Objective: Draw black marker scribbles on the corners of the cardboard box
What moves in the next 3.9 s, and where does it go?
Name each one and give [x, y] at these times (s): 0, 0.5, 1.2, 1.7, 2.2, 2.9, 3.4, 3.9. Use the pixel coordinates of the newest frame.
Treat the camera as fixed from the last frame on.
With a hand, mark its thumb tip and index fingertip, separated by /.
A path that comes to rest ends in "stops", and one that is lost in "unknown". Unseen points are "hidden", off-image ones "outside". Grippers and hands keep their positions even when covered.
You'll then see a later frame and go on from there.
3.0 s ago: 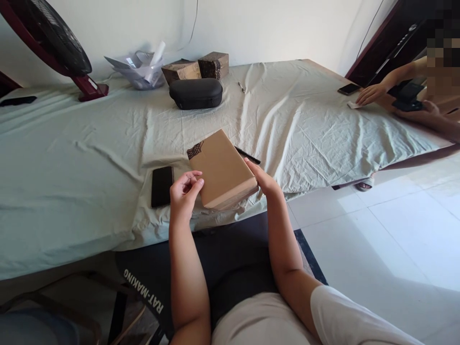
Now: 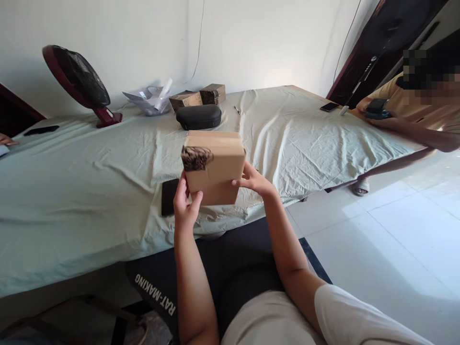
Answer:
cardboard box with black scribbled corner: [213, 168] [208, 170] [204, 158] [204, 153] stops
left hand: [204, 188]/[187, 169] [192, 184]/[182, 169] [191, 170]/[186, 154] [191, 168]/[193, 157] [192, 167]/[188, 153] stops
right hand: [232, 181]/[229, 152] [229, 192]/[228, 152] [222, 163]/[219, 145] [223, 162]/[220, 145] unknown

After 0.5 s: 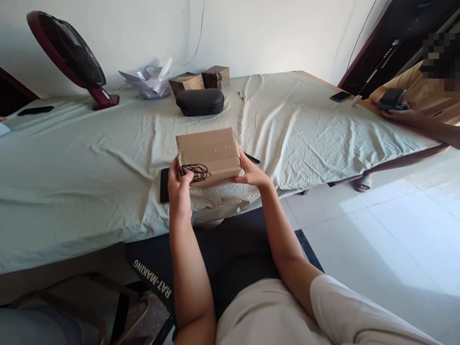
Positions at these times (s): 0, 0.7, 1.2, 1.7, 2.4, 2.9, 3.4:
cardboard box with black scribbled corner: [208, 158] [204, 145] [205, 140] stops
left hand: [191, 171]/[181, 155] [190, 157]/[186, 141] [191, 155]/[193, 144] [192, 155]/[188, 140] stops
right hand: [229, 182]/[230, 140] [223, 151]/[220, 133] [224, 150]/[222, 133] unknown

